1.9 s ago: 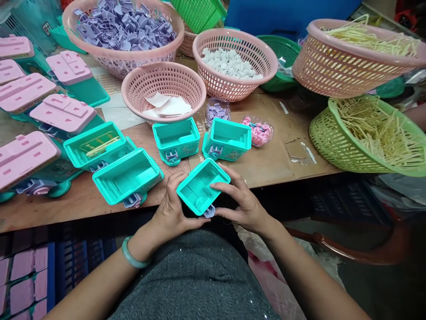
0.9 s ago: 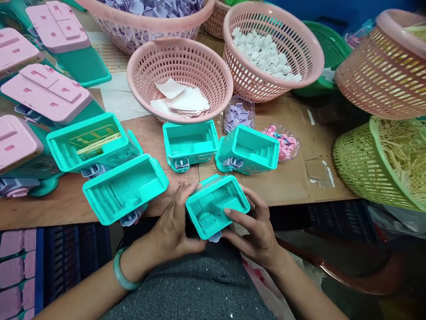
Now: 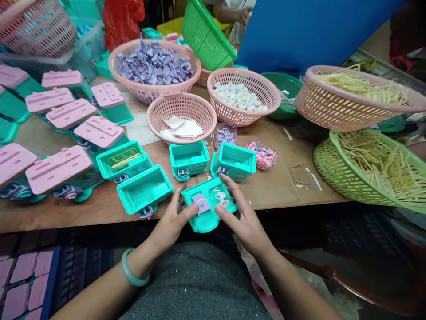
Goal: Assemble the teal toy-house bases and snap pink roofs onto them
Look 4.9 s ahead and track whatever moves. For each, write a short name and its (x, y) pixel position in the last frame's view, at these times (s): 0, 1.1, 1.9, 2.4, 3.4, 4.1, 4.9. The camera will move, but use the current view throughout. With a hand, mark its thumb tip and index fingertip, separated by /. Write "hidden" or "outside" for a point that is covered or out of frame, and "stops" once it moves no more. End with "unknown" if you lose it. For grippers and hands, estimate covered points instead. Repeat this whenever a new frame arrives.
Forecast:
teal toy-house base: (208, 204) (224, 198) (217, 197) (224, 203) (223, 205) (225, 206) (203, 196)
small pink plastic knob: hidden hidden (257, 183) (247, 213) (245, 222) (249, 225) hidden
left hand: (199, 200)/(194, 179) (215, 179)/(214, 175) (207, 180)/(209, 174) (231, 199)/(220, 187) (234, 208)/(220, 186) (237, 212)/(223, 187) (203, 211)/(190, 177)
right hand: (216, 205)/(221, 175) (278, 149)/(274, 152) (260, 183)/(257, 190) (250, 216)/(249, 222) (248, 223)/(245, 232) (256, 226)/(253, 236) (251, 206)/(256, 195)

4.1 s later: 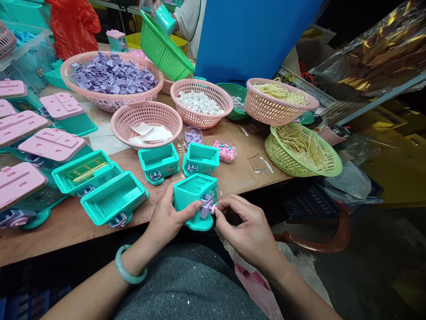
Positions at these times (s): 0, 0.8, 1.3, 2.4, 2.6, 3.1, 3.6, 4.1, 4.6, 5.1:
teal toy-house base: (196, 200) (177, 195) (176, 180) (181, 187) stops
small printed sticker card: hidden hidden hidden hidden (119, 99) (110, 110) (111, 114) (104, 109) (155, 114) (274, 128)
small yellow toy piece: hidden hidden hidden hidden hidden hidden (140, 152) (133, 142) (165, 115) hidden
left hand: (203, 201)/(191, 183) (176, 208)/(161, 180) (168, 196)/(163, 174) (139, 114)/(136, 114) (117, 105)/(114, 105) (114, 110)/(118, 108) (115, 111)/(118, 109) (106, 104)/(111, 102) (166, 105)/(164, 106) (291, 134)/(284, 128)
right hand: (218, 209)/(217, 218) (215, 194)/(217, 184) (207, 165)/(208, 152) (156, 142)/(146, 132) (155, 135)/(149, 131) (156, 140)/(134, 140) (147, 140)/(138, 138) (138, 141)/(130, 144) (162, 113)/(162, 112) (277, 136)/(271, 138)

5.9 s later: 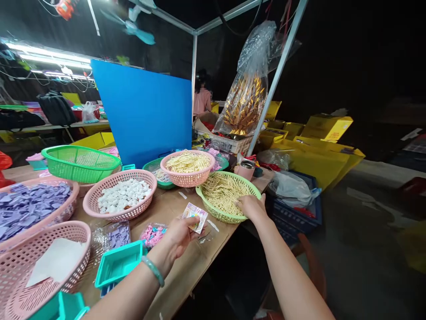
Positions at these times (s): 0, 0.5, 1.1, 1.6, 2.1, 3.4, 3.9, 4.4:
small printed sticker card: (195, 217) (191, 212) (186, 212) hidden hidden hidden hidden hidden
cream plastic parts frame: hidden hidden (183, 214) (159, 198) (158, 200) (80, 212) (18, 259) outside
left hand: (201, 219)/(198, 214) (193, 211)/(193, 207) (188, 206)/(190, 207) (161, 194)/(162, 194) (158, 196)/(161, 194) (81, 207)/(89, 201) (13, 253)/(25, 241) outside
right hand: (235, 203)/(236, 207) (225, 194)/(235, 197) (190, 215)/(184, 218) (184, 167)/(180, 166) (186, 166)/(188, 165) unknown

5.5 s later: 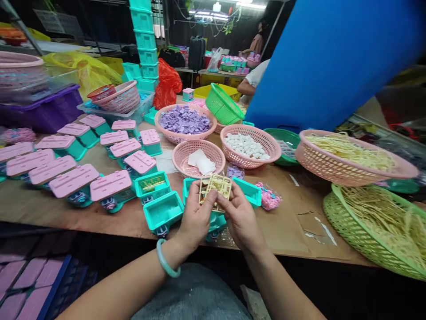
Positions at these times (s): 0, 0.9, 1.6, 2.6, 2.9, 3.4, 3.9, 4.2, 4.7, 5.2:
teal toy-house base: (216, 227) (216, 227) (216, 227) (216, 227) (216, 227) (222, 219) (228, 219) (230, 208) (230, 215) (230, 215)
teal toy-house base: (246, 192) (246, 192) (246, 192) (246, 192) (246, 192) (262, 209) (267, 201) stops
cream plastic parts frame: (215, 191) (161, 191) (183, 174) (156, 211) stops
left hand: (216, 187)/(211, 180) (152, 183)/(154, 179) (144, 209)/(135, 188) (149, 227)/(144, 202) (186, 229)/(189, 210) (216, 247)/(217, 220) (188, 217)/(189, 193) (231, 266)/(243, 254) outside outside
right hand: (219, 191)/(222, 173) (162, 190)/(163, 181) (174, 184)/(179, 165) (183, 210)/(173, 206) (247, 203)/(243, 193) (263, 216)/(259, 208) (240, 197)/(236, 188) (248, 230)/(249, 217) outside outside

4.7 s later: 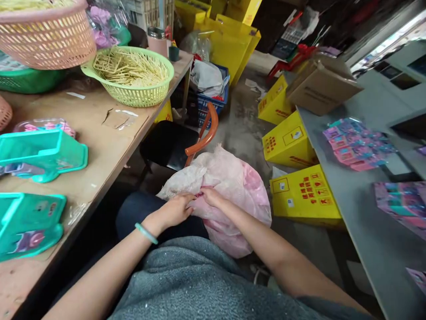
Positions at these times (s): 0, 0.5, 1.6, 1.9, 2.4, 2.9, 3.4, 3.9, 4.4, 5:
pink toy roof: hidden hidden (209, 190) (188, 208) outside hidden hidden outside outside hidden
pink toy roof: hidden hidden (100, 257) (115, 257) (120, 257) stops
pink toy roof: hidden hidden (119, 273) (132, 266) stops
white sack of pink roofs: (223, 196) (228, 188) (166, 220) stops
left hand: (192, 209)/(197, 201) (197, 207)/(202, 205) (108, 260)/(96, 255) (99, 278)/(80, 265) unknown
right hand: (201, 192)/(202, 189) (207, 180)/(211, 177) (191, 193)/(193, 188) unknown

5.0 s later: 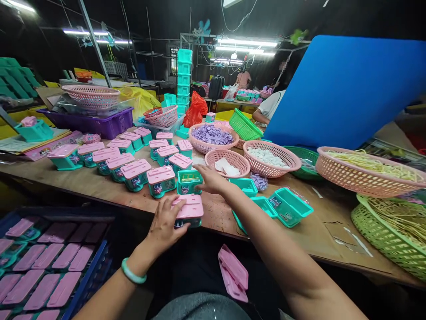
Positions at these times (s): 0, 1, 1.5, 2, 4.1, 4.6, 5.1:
teal toy-house base: (188, 216) (188, 190) (188, 190) (188, 190) hidden hidden hidden
teal toy-house base: (190, 181) (214, 209) (215, 206) (219, 207) stops
pink toy roof: (188, 206) (189, 180) (189, 180) (189, 180) hidden hidden hidden
pink toy roof: (234, 265) (234, 265) (235, 270) (234, 245) hidden hidden (242, 185)
small yellow toy piece: hidden hidden hidden hidden hidden (268, 119) (325, 206)
left hand: (185, 220)/(188, 200) (202, 213)/(206, 203) (202, 217)/(205, 203) (223, 220)/(222, 220) unknown
right hand: (199, 187)/(192, 168) (214, 198)/(214, 194) (232, 272)/(237, 264) (237, 227)/(231, 235) unknown

